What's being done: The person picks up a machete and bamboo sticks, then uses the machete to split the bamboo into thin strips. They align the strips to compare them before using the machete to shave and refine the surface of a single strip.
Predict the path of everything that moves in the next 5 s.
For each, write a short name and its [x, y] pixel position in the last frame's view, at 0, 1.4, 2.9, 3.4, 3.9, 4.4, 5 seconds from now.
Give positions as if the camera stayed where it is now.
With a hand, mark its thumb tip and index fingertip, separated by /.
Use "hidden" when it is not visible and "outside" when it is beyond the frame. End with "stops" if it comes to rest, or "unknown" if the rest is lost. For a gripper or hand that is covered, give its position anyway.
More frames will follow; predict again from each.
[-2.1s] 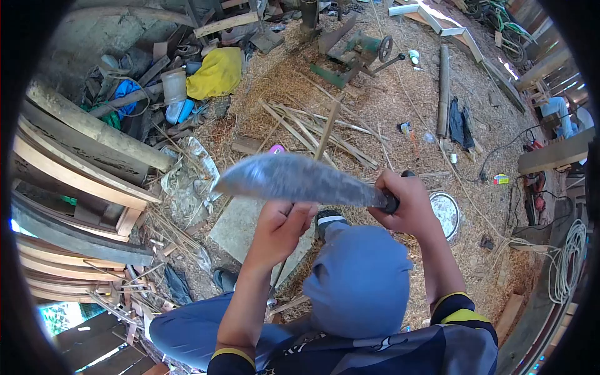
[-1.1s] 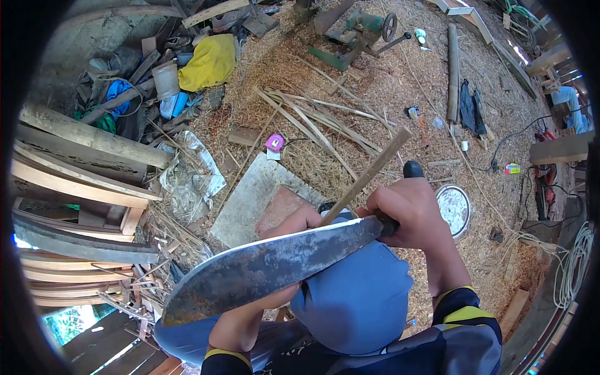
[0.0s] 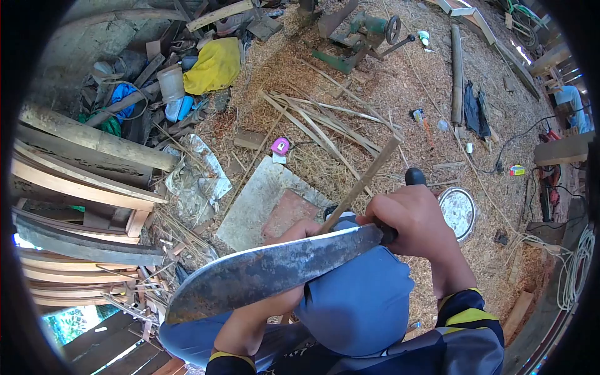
machete with black handle: [305, 260] [303, 252] [297, 257] [299, 256] [301, 270] [314, 272] [301, 264]
thin bamboo strip: [325, 228] [315, 227] [315, 229] [318, 228] [321, 238] [321, 250] [316, 237]
left hand: [330, 249]/[327, 241] [316, 244]/[319, 231] [312, 254]/[314, 238] [315, 253]/[316, 241] [317, 264]/[313, 249] [312, 273]/[318, 262] [326, 255]/[319, 247]
right hand: [369, 229]/[378, 220] [377, 232]/[380, 224] [372, 231]/[368, 223] [372, 231]/[370, 223] [370, 226]/[378, 223] [380, 215]/[393, 226] [376, 233]/[377, 226]

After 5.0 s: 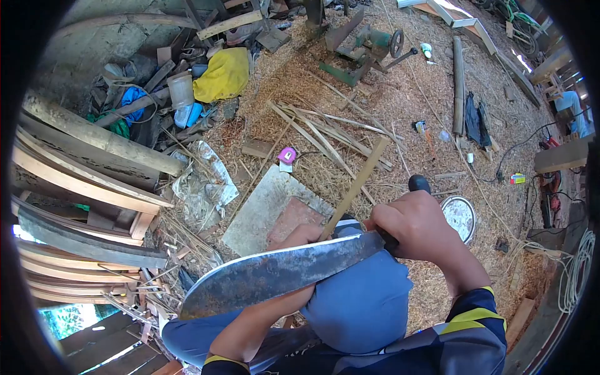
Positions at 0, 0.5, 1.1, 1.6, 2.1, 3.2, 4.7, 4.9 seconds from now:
machete with black handle: [309, 262] [309, 263] [311, 264] [312, 268] [315, 271] [302, 261] [307, 270] [312, 276]
thin bamboo strip: [324, 236] [326, 236] [328, 236] [327, 241] [328, 248] [322, 236] [323, 246] [325, 251]
left hand: [334, 253]/[327, 245] [329, 253]/[327, 246] [331, 251]/[327, 249] [337, 261]/[329, 247] [327, 265]/[328, 239] [330, 253]/[332, 242] [327, 273]/[325, 246] [318, 279]/[322, 254]

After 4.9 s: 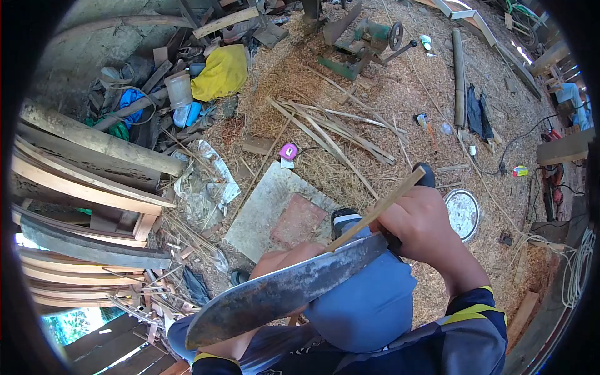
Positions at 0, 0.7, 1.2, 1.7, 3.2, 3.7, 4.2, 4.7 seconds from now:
machete with black handle: [316, 276] [329, 153] [326, 167] [328, 173] [328, 173] [328, 173] [329, 167] [312, 188]
thin bamboo strip: [328, 249] [250, 192] [214, 205] [157, 239] [182, 258] [251, 239] [270, 229] [268, 232]
left hand: [322, 279]/[325, 253] [260, 192]/[264, 196] [222, 201]/[224, 200] [164, 235]/[167, 234] [186, 256]/[187, 250] [259, 230]/[257, 224] [284, 216]/[281, 214] [281, 215]/[279, 213]
right hand: [381, 227]/[388, 224] [361, 202]/[369, 194] [332, 188]/[342, 183] [298, 169]/[299, 150] [179, 240]/[172, 186] [336, 192]/[338, 180] [342, 195]/[351, 185] [328, 208]/[341, 203]

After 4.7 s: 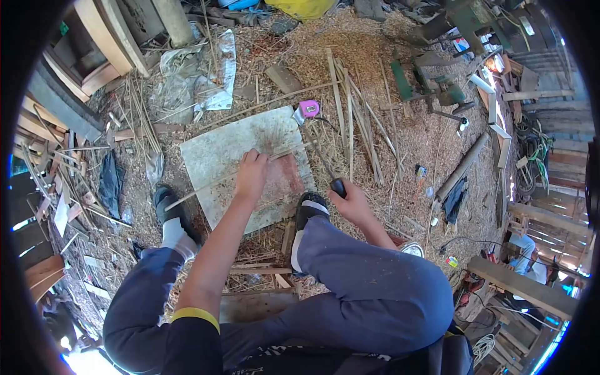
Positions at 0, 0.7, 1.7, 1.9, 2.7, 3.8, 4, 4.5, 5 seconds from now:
machete with black handle: [323, 161] [296, 155] [291, 157] [291, 157] [301, 152] [297, 154] stops
thin bamboo strip: [241, 172] [254, 183] [255, 182] [252, 182] [241, 172] [246, 178] [249, 180] [258, 182] [255, 182]
left hand: [267, 163]/[266, 160] [272, 171]/[274, 166] [258, 184]/[255, 185] [247, 193]/[250, 200] [223, 165]/[239, 171] [230, 169]/[247, 177] [240, 171]/[255, 176] [275, 173]/[271, 162] [274, 174]/[275, 160]
right hand: [328, 191]/[338, 194] [310, 181]/[319, 191] stops

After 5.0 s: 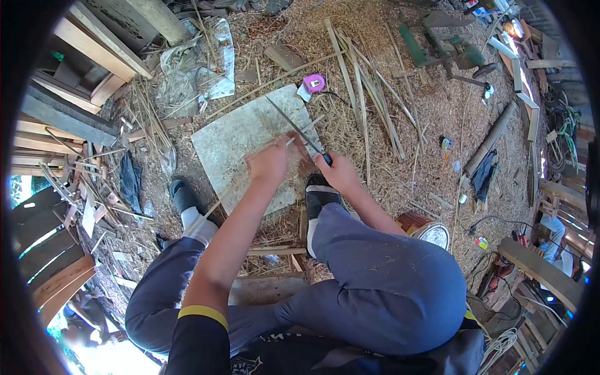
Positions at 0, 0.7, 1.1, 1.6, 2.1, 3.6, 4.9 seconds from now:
machete with black handle: [300, 132] [302, 131] [302, 132] [315, 125] [319, 191] [349, 241] [337, 261]
thin bamboo strip: [262, 165] [256, 176] [255, 176] [294, 173] [349, 178] [405, 247] [385, 253]
left hand: [280, 155]/[280, 140] [282, 154]/[287, 138] [282, 154]/[287, 136] [307, 149]/[308, 154] [353, 190]/[345, 198] [383, 279]/[384, 260] [360, 281]/[370, 270]
right hand: [318, 156]/[328, 166] [319, 155]/[329, 165] [319, 154]/[329, 164] [344, 180]/[356, 165] [410, 219]/[425, 209] [441, 263]/[456, 264] [440, 279]/[445, 277]

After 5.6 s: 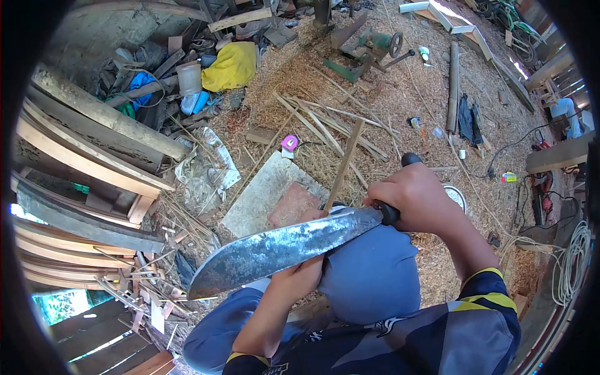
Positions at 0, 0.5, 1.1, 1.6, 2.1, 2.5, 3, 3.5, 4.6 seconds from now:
machete with black handle: [311, 237] [312, 238] [314, 242] [327, 252] [333, 155] [335, 181] [322, 186] stops
thin bamboo strip: [325, 213] [330, 213] [331, 216] [336, 229] [239, 204] [232, 217] [173, 247] [141, 275] [139, 271]
left hand: [325, 236]/[330, 222] [327, 238]/[333, 224] [327, 241]/[333, 228] [328, 249]/[333, 238] [245, 194]/[249, 200] [247, 198]/[247, 201] [200, 230]/[197, 228] [158, 249]/[158, 249] [162, 251]/[159, 251]
right hand: [383, 210]/[379, 204] [383, 210]/[381, 204] [386, 213]/[383, 204] [397, 212]/[400, 206] [359, 184]/[368, 179] [346, 199]/[355, 191] [239, 178]/[233, 149] [166, 238]/[180, 218] [172, 235]/[186, 220]

